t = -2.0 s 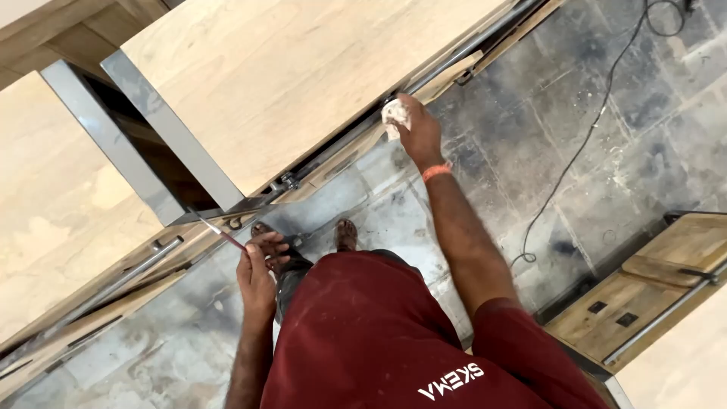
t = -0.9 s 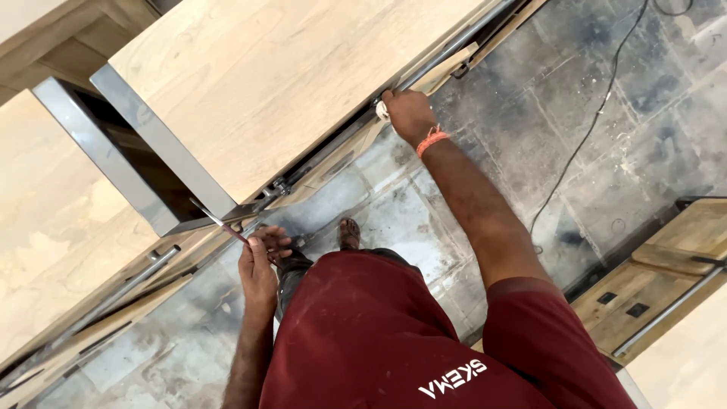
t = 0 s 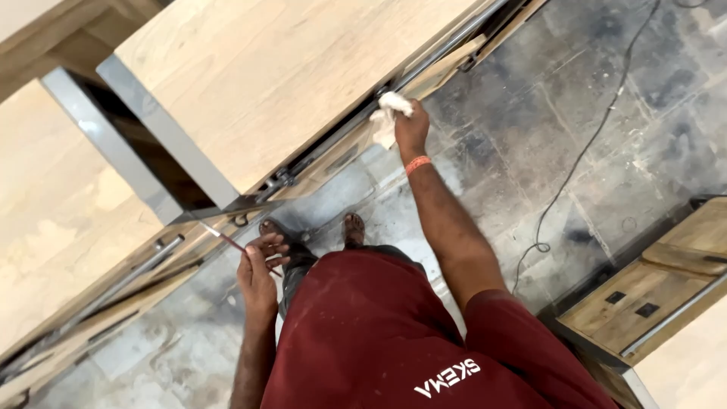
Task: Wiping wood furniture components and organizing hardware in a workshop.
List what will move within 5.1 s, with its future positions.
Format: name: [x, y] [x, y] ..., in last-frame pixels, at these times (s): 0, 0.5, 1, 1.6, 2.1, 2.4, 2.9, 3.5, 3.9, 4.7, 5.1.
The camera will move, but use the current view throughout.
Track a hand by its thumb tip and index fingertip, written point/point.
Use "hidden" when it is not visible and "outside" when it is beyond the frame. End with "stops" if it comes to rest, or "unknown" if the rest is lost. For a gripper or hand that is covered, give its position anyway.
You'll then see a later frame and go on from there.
white cloth rag: [389, 116] [386, 106] [441, 241] [474, 271] [541, 290] [627, 260] [717, 187] outside outside outside outside
thin red-handled paintbrush: [236, 245] [234, 253] [238, 287] [294, 377] [382, 325] [520, 240] [681, 146] outside outside outside outside
left hand: [251, 246]/[271, 237] [253, 257]/[274, 246] [259, 290]/[280, 274] [311, 379]/[328, 358] [398, 330]/[409, 315] [538, 257]/[541, 250] [685, 165]/[671, 160] outside outside outside outside
right hand: [392, 109]/[397, 103] [390, 94]/[399, 93] [434, 238]/[439, 234] [470, 274]/[478, 266] [537, 282]/[546, 281] [634, 249]/[648, 243] [709, 183]/[713, 170] outside outside outside outside

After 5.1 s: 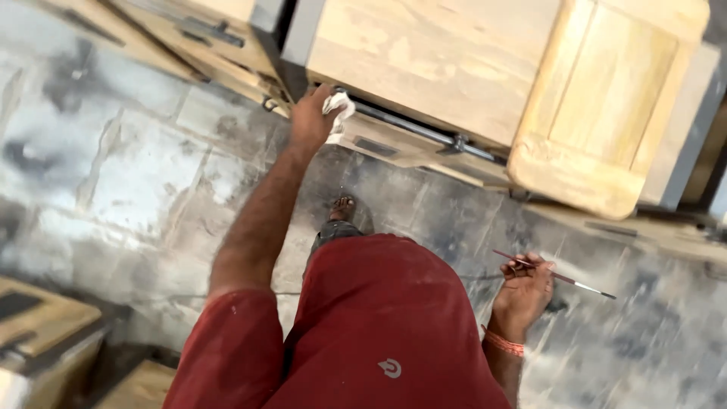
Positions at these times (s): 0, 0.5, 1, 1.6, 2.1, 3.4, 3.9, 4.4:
white cloth rag: [337, 114] [332, 115] [327, 118] [335, 111] [339, 108] [334, 114] [344, 139] [374, 129]
thin red-handled paintbrush: [554, 275] [566, 210] [560, 211] [532, 192] [507, 174] [491, 194] [495, 210] [499, 211]
left hand: [344, 107]/[334, 88] [336, 105]/[324, 89] [335, 109]/[334, 87] [339, 107]/[335, 92] [341, 109]/[337, 93] [342, 107]/[333, 94] [342, 137]/[316, 104] [372, 124]/[320, 100]
right hand: [551, 268]/[530, 259] [558, 201]/[534, 198] [553, 199]/[528, 199] [531, 182]/[507, 180] [511, 163]/[489, 166] [483, 188]/[463, 187] [482, 202]/[465, 201] [486, 203]/[469, 200]

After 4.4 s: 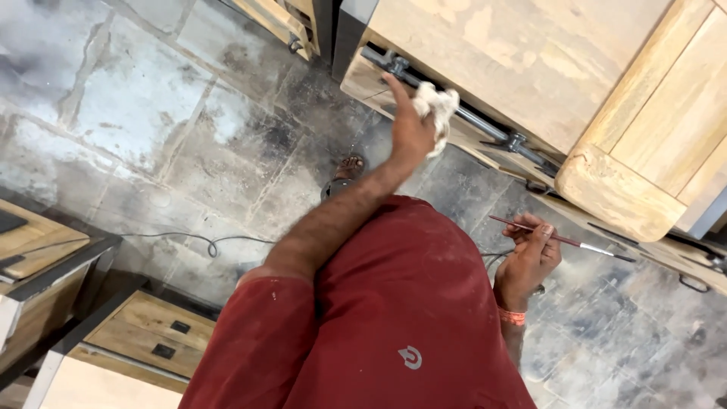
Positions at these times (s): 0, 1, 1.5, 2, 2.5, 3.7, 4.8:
white cloth rag: [435, 114] [432, 112] [488, 160] [523, 162] [533, 166] [524, 157] [524, 163]
thin red-handled paintbrush: [561, 239] [564, 247] [592, 288] [663, 320] [678, 323] [669, 320] [669, 318]
left hand: [433, 106]/[381, 66] [429, 106]/[386, 69] [483, 163]/[487, 147] [514, 158]/[534, 145] [522, 155]/[543, 147] [515, 144]/[531, 140] [515, 155]/[534, 146]
right hand: [549, 227]/[529, 217] [553, 235]/[533, 226] [584, 273]/[563, 262] [655, 306]/[634, 292] [669, 310]/[648, 298] [658, 307]/[639, 299] [661, 309]/[641, 298]

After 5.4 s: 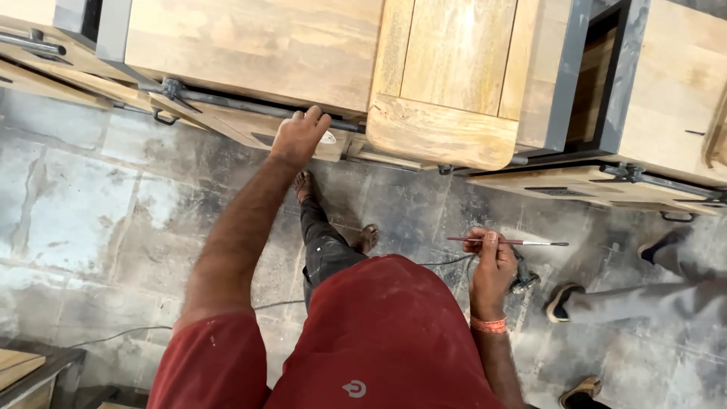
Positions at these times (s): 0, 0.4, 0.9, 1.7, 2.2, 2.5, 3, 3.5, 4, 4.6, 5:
white cloth rag: [326, 136] [320, 140] [314, 141] [317, 141] [326, 141] [308, 143] [327, 138] [323, 139] [455, 223] [650, 202] [648, 197]
thin red-handled paintbrush: [508, 241] [514, 242] [524, 250] [524, 257] [526, 268] [520, 262] [512, 249] [554, 272] [667, 333] [707, 391] outside
left hand: [313, 136]/[325, 120] [306, 133]/[322, 120] [307, 130]/[320, 123] [309, 130]/[320, 124] [315, 131]/[324, 123] [305, 128]/[321, 123] [316, 136]/[324, 125] [319, 147]/[330, 111] [457, 207]/[454, 197] [642, 192]/[664, 185] [644, 187]/[659, 186]
right hand: [493, 234]/[475, 232] [498, 235]/[478, 232] [510, 241]/[490, 237] [509, 248]/[489, 243] [511, 259]/[492, 252] [508, 250]/[490, 243] [501, 237]/[481, 231] [548, 259]/[527, 250] [660, 320]/[638, 308] [704, 378]/[683, 363] outside

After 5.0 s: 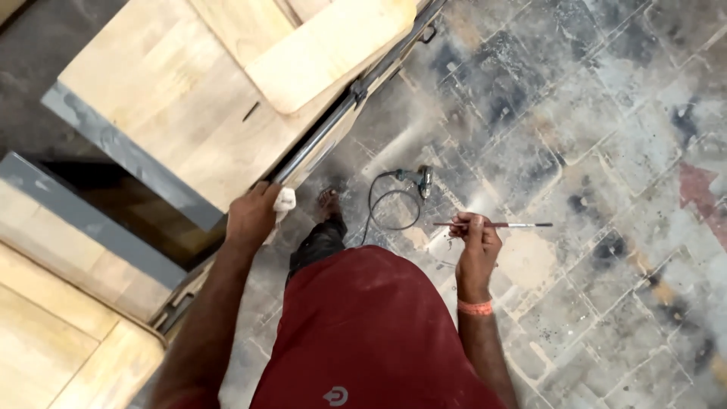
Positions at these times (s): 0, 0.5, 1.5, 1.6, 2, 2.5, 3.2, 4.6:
white cloth rag: [283, 202] [286, 200] [284, 177] [284, 176] [300, 209] [314, 349] [329, 185] [327, 363]
thin red-handled paintbrush: [492, 225] [470, 164] [520, 139] [505, 138] [458, 128] [444, 140] [529, 160] [310, 225]
left hand: [270, 201]/[277, 186] [273, 201]/[274, 187] [270, 176]/[269, 172] [272, 178]/[271, 174] [290, 210]/[283, 194] [300, 364]/[293, 365] [314, 175]/[298, 172] [324, 359]/[315, 357]
right hand: [478, 218]/[463, 215] [454, 162]/[436, 165] [503, 139]/[487, 148] [495, 132]/[479, 140] [459, 114]/[446, 127] [434, 142]/[425, 153] [515, 163]/[499, 166] [301, 237]/[300, 241]

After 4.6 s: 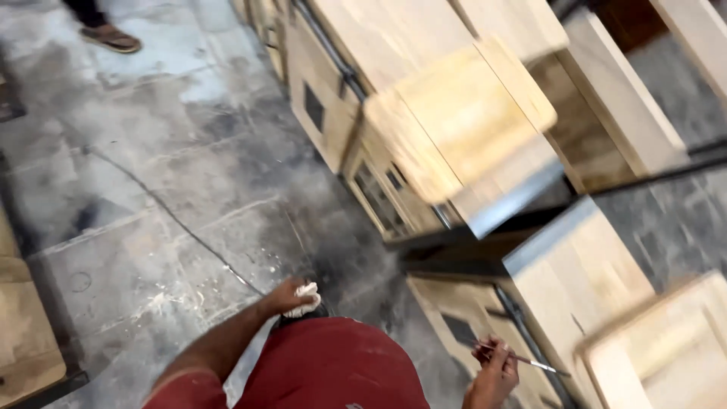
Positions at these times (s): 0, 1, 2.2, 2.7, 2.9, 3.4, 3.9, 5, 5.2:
white cloth rag: [303, 299] [165, 221] outside outside outside outside outside outside outside
thin red-handled paintbrush: [518, 358] outside outside outside outside outside outside outside hidden
left hand: [314, 300]/[308, 287] [162, 212]/[160, 217] outside outside outside outside outside outside outside
right hand: [507, 346]/[493, 339] outside outside outside outside outside outside outside outside

